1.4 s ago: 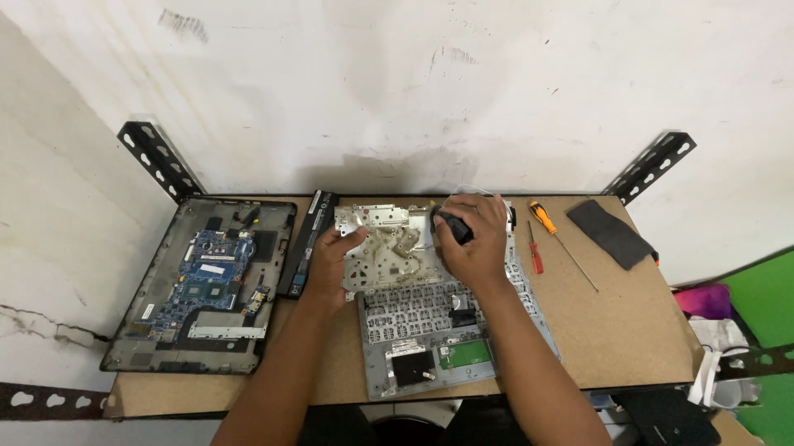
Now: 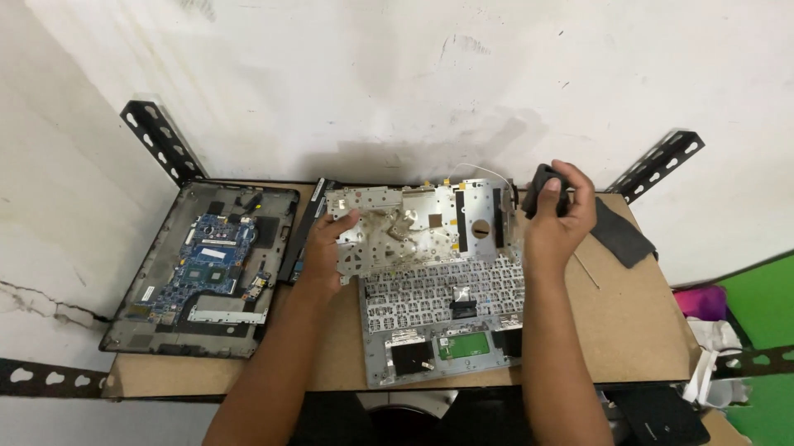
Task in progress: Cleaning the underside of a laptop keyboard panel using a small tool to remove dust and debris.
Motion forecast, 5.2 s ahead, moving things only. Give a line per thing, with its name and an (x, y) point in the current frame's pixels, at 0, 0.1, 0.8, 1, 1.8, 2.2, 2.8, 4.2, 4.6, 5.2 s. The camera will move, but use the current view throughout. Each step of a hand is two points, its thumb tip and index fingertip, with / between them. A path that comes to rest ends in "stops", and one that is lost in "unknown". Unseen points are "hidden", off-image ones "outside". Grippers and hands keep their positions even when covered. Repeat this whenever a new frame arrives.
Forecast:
perforated metal keyboard backplate: (419, 227) (419, 226) (429, 229) (440, 219) (476, 175) (478, 173) (474, 175) (405, 209) (389, 223) (384, 221)
silver laptop keyboard panel: (444, 317) (444, 317) (444, 317) (444, 317) (453, 306) (453, 281) (449, 257) (443, 271) stops
small black cleaning pad: (543, 188) (558, 189) hidden hidden hidden hidden (550, 246) hidden hidden hidden
left hand: (371, 207)/(354, 206) (365, 208)/(352, 209) (361, 214)/(360, 203) (357, 207)/(361, 201) (471, 370)/(472, 330) (462, 338)/(457, 308) (452, 303)/(443, 283) (447, 260)/(425, 268) (439, 267)/(427, 283) (429, 254)/(431, 262)
right hand: (559, 183)/(559, 168) (571, 181)/(571, 169) (501, 211)/(503, 219) (517, 210)/(517, 220) (549, 195)/(535, 191) (552, 196)/(544, 199) (547, 195)/(536, 196) (484, 211)/(473, 212) (470, 219)/(459, 219) (468, 221)/(463, 214)

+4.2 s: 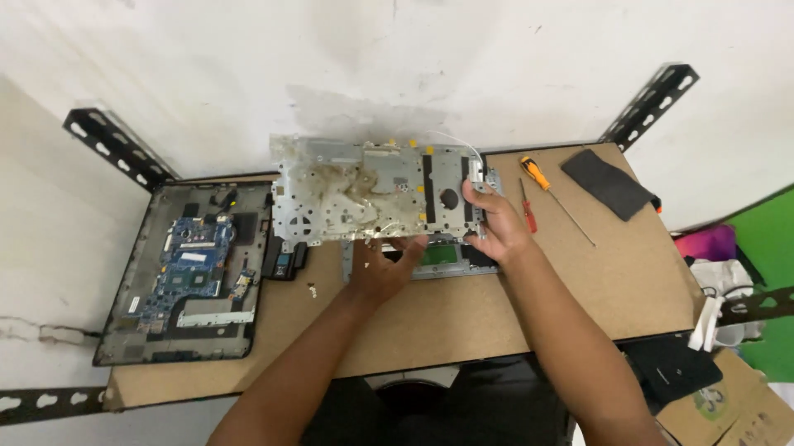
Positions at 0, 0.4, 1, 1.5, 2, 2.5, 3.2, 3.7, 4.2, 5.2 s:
perforated metal keyboard backplate: (378, 190) (364, 207) (356, 206) (348, 208) (344, 205) (345, 201) (349, 200) (345, 198) stops
small black cleaning pad: hidden hidden hidden (474, 195) (458, 200) (462, 201) (465, 210) (458, 214) (451, 214) (460, 198)
left hand: (429, 238)/(408, 248) (419, 247)/(410, 264) (406, 234)/(410, 242) (396, 230)/(400, 239) (393, 232)/(401, 239) (393, 231)/(405, 241) (393, 229)/(398, 222) (398, 235)/(397, 234) (399, 224)/(401, 240) (401, 219)/(404, 236)
right hand: (461, 182)/(451, 184) (449, 192)/(438, 193) (444, 194)/(440, 188) (468, 179)/(470, 169) (446, 196)/(449, 184) (463, 196)/(458, 180) (435, 214)/(436, 191) (422, 217)/(428, 196) (413, 217)/(426, 200) (431, 192)/(441, 191)

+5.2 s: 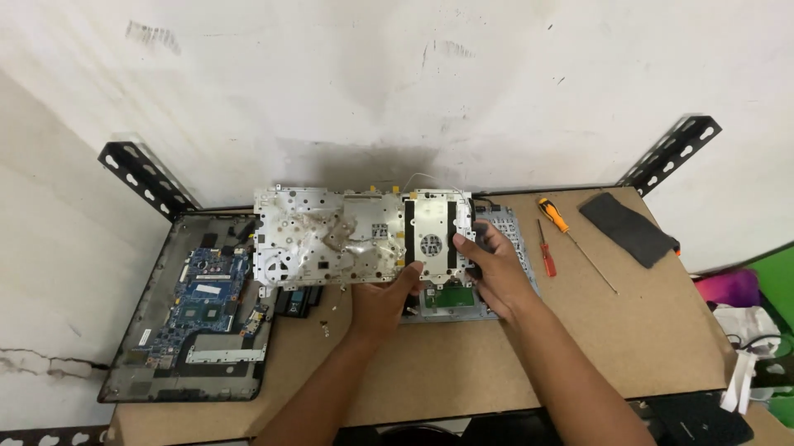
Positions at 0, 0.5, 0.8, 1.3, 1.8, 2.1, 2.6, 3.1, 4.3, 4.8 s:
perforated metal keyboard backplate: (363, 237) (360, 237) (361, 241) (369, 242) (380, 242) (377, 242) (344, 245) (346, 244) (354, 241) (355, 240)
small black cleaning pad: (481, 242) (484, 240) (491, 234) (483, 231) (489, 262) (486, 263) (499, 222) (456, 230) (482, 222) (453, 237)
left hand: (422, 262)/(423, 279) (415, 273)/(417, 289) (416, 262)/(422, 282) (419, 270)/(422, 287) (425, 276)/(426, 298) (423, 273)/(425, 296) (408, 264)/(420, 288) (410, 264)/(424, 285) (407, 254)/(422, 274) (410, 262)/(427, 280)
right hand: (453, 235)/(461, 233) (479, 209)/(475, 218) (510, 202)/(494, 216) (470, 225)/(461, 215) (485, 237)/(476, 229) (484, 239)/(477, 227) (500, 221)/(500, 203) (468, 235)/(454, 232) (480, 228)/(487, 223) (454, 235)/(455, 239)

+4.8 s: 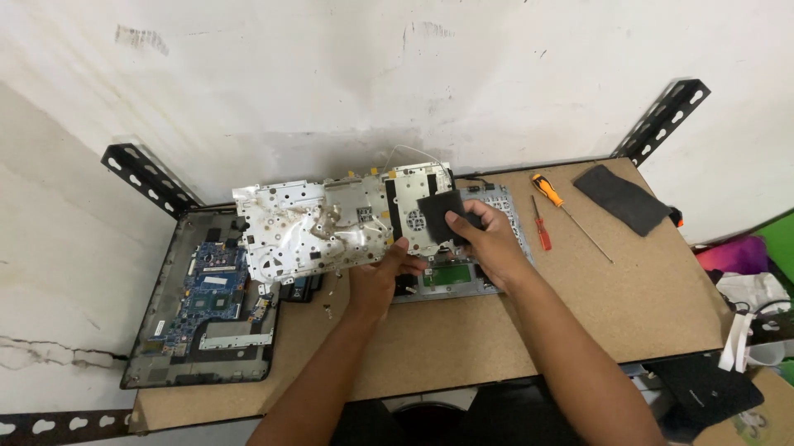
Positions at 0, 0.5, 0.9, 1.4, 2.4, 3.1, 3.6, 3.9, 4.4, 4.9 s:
small black cleaning pad: (442, 214) (459, 206) (469, 194) (474, 206) (503, 208) (508, 201) (502, 210) (496, 213) (491, 218) (475, 214)
left hand: (402, 241)/(420, 258) (394, 239)/(404, 245) (390, 235)/(404, 244) (391, 237)/(406, 248) (395, 239)/(403, 246) (394, 238)/(408, 252) (394, 240)/(406, 248) (394, 240)/(407, 248) (396, 239)/(408, 251) (398, 242)/(404, 244)
right hand: (442, 212)/(444, 216) (468, 202)/(471, 203) (482, 199)/(489, 192) (491, 207)/(506, 202) (497, 212)/(496, 188) (479, 208)/(500, 178) (492, 201)/(503, 186) (484, 205)/(494, 194) (488, 200)/(490, 195) (472, 202)/(477, 194)

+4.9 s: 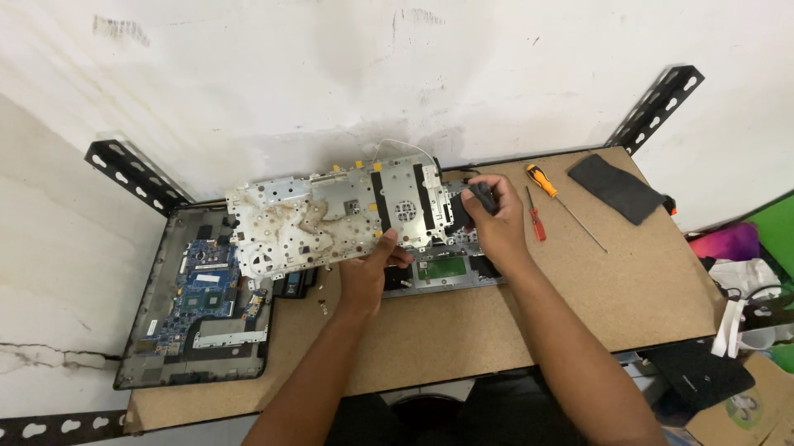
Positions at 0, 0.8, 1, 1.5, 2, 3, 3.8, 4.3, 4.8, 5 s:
small black cleaning pad: (469, 206) (466, 201) (461, 203) (454, 209) (443, 215) (444, 213) (452, 207) (464, 203) stops
left hand: (392, 235)/(398, 237) (390, 238)/(396, 239) (391, 233)/(399, 241) (390, 232)/(404, 256) (396, 235)/(408, 258) stops
right hand: (465, 193)/(471, 185) (466, 189)/(470, 174) (471, 187)/(469, 185) (459, 203)/(461, 206) (437, 221)/(458, 217) (440, 216)/(462, 215) (445, 216)/(469, 214) (455, 202)/(479, 205) (447, 216)/(470, 215) (450, 206)/(474, 210)

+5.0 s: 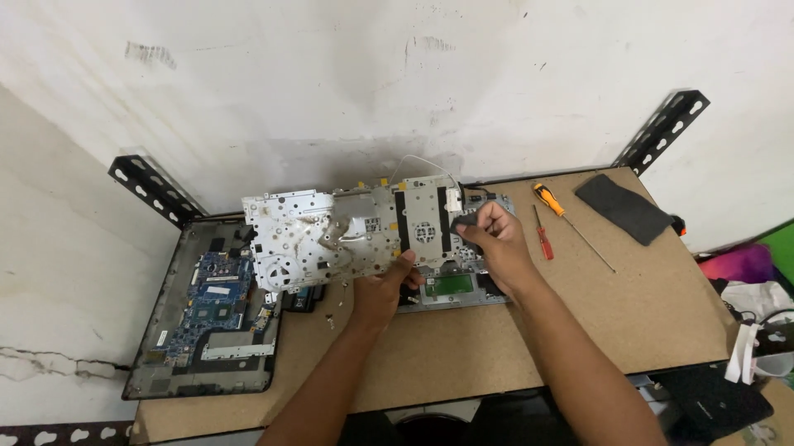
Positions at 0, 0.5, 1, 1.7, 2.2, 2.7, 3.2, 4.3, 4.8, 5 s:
perforated metal keyboard backplate: (354, 233) (335, 234) (346, 233) (343, 240) (354, 234) (353, 235) (350, 236) (351, 236) (353, 236) (360, 237)
small black cleaning pad: (465, 225) (467, 218) (456, 236) (463, 235) (465, 229) (476, 224) (461, 228) (464, 229) (467, 224) (445, 226)
left hand: (406, 257)/(417, 275) (390, 254)/(402, 263) (398, 252)/(411, 270) (403, 254)/(418, 270) (413, 255)/(421, 277) (407, 257)/(416, 276) (405, 255)/(416, 274) (407, 254)/(417, 275) (409, 256)/(416, 278) (422, 270)/(428, 284)
right hand: (457, 224)/(480, 228) (464, 217)/(485, 223) (443, 247)/(465, 236) (455, 227)/(475, 225) (455, 234)/(477, 226) (467, 219)/(490, 218) (462, 226)/(477, 225) (453, 226)/(461, 210) (452, 222)/(465, 204) (437, 228)/(444, 209)

